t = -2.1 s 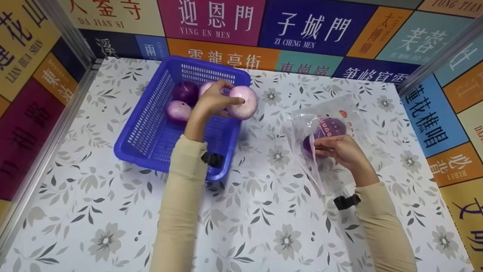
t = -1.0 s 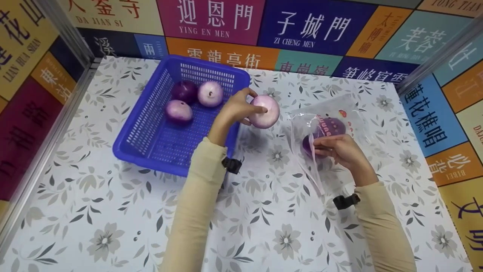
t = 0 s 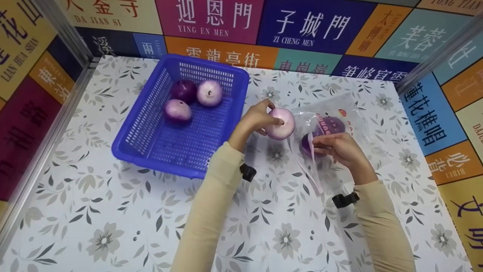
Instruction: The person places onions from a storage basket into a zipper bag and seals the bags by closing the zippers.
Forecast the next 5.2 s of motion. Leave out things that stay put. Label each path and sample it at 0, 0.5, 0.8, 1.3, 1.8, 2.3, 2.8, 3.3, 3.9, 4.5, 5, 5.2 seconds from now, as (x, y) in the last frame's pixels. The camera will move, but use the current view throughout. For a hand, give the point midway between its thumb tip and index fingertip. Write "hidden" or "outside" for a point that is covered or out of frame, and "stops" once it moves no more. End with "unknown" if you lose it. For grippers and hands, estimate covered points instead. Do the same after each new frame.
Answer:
pale purple onion: (279, 124) (284, 130) (286, 133) (289, 140) (293, 145) (293, 146) (295, 147) (298, 145) (301, 145) (303, 144) (307, 142) (308, 140)
left hand: (283, 114) (287, 121) (290, 123) (292, 131) (296, 135) (296, 137) (297, 136) (295, 137) (298, 137) (299, 138) (303, 138) (303, 138)

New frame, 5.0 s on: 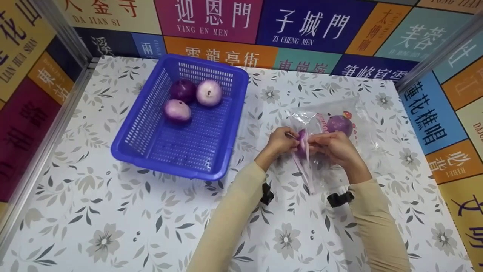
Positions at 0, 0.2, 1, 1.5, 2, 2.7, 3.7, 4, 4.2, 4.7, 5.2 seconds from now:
left hand: (303, 138) (303, 138) (294, 132) (294, 124) (294, 116) (291, 106) (264, 84) (250, 80) (240, 79) (219, 83) (196, 84)

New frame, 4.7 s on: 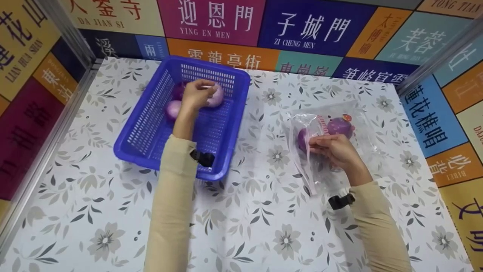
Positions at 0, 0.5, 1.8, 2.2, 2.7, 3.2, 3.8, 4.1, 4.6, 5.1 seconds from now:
pink-purple onion: (176, 110) (176, 110) (180, 114) (183, 117) (187, 117) (189, 118) (190, 117) (191, 115) (195, 110) (201, 105)
left hand: (221, 85) (199, 85) (183, 96) (185, 102) (189, 106) (191, 107) (191, 106) (194, 104) (196, 100) (201, 95)

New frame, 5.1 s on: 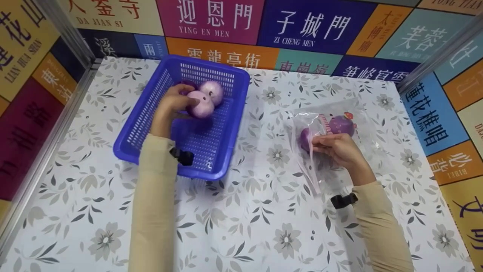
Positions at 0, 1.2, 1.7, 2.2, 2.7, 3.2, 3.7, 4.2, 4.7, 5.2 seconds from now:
pink-purple onion: (200, 104) (220, 96) (230, 96) (239, 97) (247, 101) (258, 107) (264, 113) (273, 120) (279, 128) (285, 133)
left hand: (201, 94) (220, 86) (231, 84) (241, 86) (250, 89) (261, 95) (267, 101) (277, 108) (282, 117) (288, 122)

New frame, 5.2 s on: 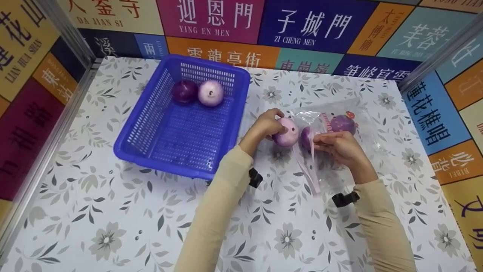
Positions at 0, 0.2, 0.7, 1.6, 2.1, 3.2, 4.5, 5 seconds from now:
pink-purple onion: (285, 132) (286, 132) (290, 133) (294, 138) (294, 144) (298, 146) (301, 146) (302, 144)
left hand: (289, 121) (289, 121) (292, 122) (294, 129) (295, 133) (295, 137) (298, 137) (300, 137)

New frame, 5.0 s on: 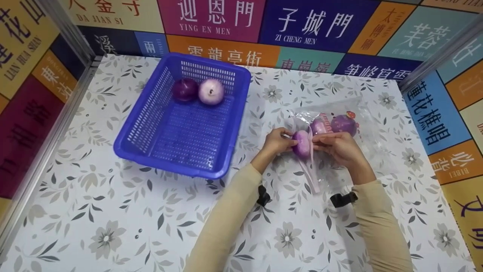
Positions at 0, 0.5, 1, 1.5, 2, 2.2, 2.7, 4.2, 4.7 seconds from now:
pink-purple onion: (303, 144) (303, 143) (305, 143) (306, 143) (309, 141) (309, 140) (314, 138) stops
left hand: (300, 136) (301, 137) (303, 136) (303, 136) (302, 137) (303, 137) (305, 140) (293, 120) (294, 115)

